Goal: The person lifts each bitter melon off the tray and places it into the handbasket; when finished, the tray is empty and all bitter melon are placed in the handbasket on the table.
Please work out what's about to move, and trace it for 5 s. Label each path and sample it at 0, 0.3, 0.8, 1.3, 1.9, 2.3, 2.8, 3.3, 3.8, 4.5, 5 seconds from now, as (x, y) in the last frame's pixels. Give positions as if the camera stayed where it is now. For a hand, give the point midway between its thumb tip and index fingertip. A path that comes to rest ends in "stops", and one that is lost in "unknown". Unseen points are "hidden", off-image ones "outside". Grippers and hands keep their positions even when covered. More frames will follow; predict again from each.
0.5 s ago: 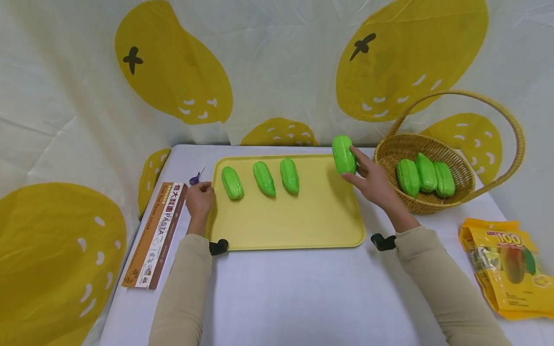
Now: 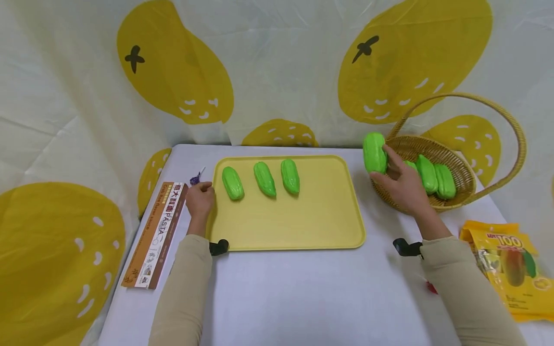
green bitter melon: (375, 154) (393, 153) (408, 161) (403, 167) (397, 171) (395, 173) (393, 174) stops
right hand: (385, 158) (404, 158) (420, 162) (415, 168) (406, 171) (404, 174) (402, 174) (402, 177) (401, 176) (409, 172) (390, 155)

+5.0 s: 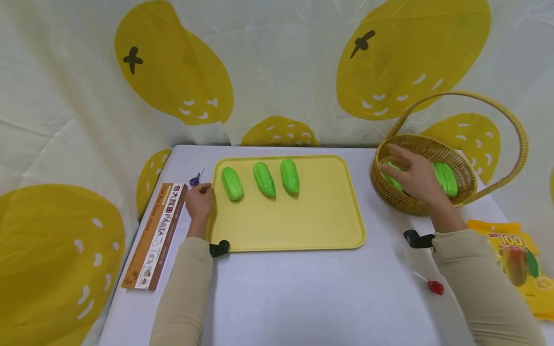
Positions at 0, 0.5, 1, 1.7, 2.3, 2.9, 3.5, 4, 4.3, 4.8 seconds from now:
green bitter melon: (290, 177) (290, 177) (290, 177) (290, 177) (289, 177) (290, 177) (299, 173) (318, 172) (330, 171) (358, 166)
right hand: (390, 155) (345, 158) (319, 157) (296, 167) (291, 171) (292, 170) (303, 166) (323, 166) (335, 166) (365, 160)

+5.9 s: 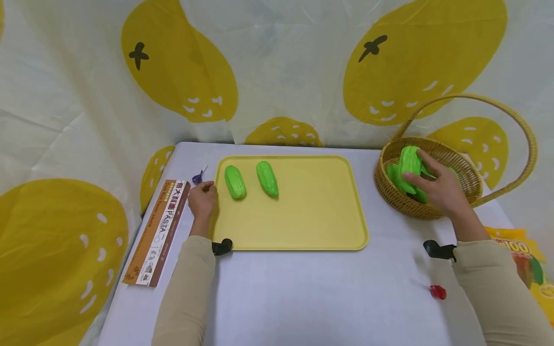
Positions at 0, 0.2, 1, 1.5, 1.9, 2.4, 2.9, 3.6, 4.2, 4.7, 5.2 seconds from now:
green bitter melon: (409, 169) (413, 172) (413, 178) stops

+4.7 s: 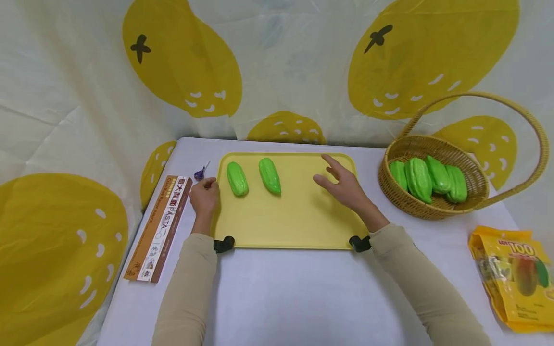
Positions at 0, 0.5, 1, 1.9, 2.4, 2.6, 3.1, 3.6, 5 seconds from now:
green bitter melon: (270, 176) (270, 176) (270, 176) (269, 175) (269, 176) (270, 176) (282, 171) (299, 164) (383, 160)
right hand: (325, 165) (295, 172) (280, 174) (271, 176) (272, 177) (273, 176) (287, 172) (305, 167) (392, 161)

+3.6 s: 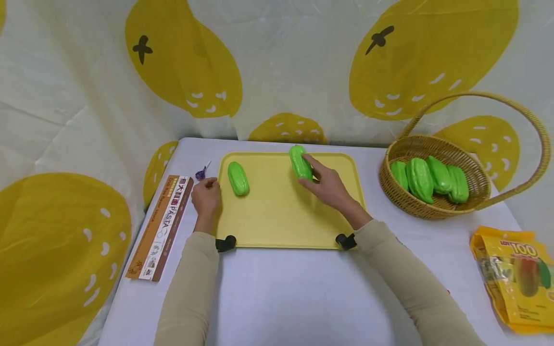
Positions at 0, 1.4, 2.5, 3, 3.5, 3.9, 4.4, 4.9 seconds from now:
green bitter melon: (300, 164) (385, 160) (444, 172) (443, 175) (439, 177) (439, 177) (440, 177) (442, 183)
right hand: (306, 167) (393, 161) (453, 169) (454, 171) (450, 173) (449, 174) (451, 174) (456, 165)

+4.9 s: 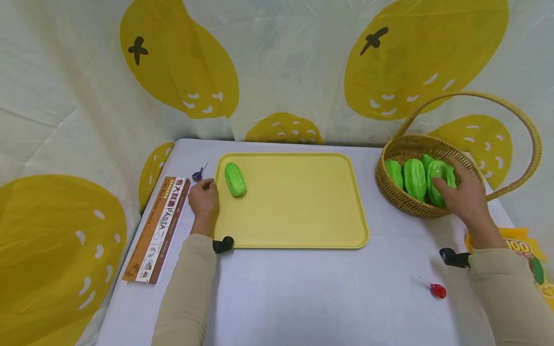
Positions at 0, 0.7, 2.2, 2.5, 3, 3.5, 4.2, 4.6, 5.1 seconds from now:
green bitter melon: (235, 180) (235, 180) (235, 180) (235, 180) (235, 179) (235, 180) (238, 180) (243, 175) (250, 174)
right hand: (451, 164) (383, 161) (258, 178) (248, 180) (240, 180) (239, 181) (244, 180) (250, 177) (259, 178)

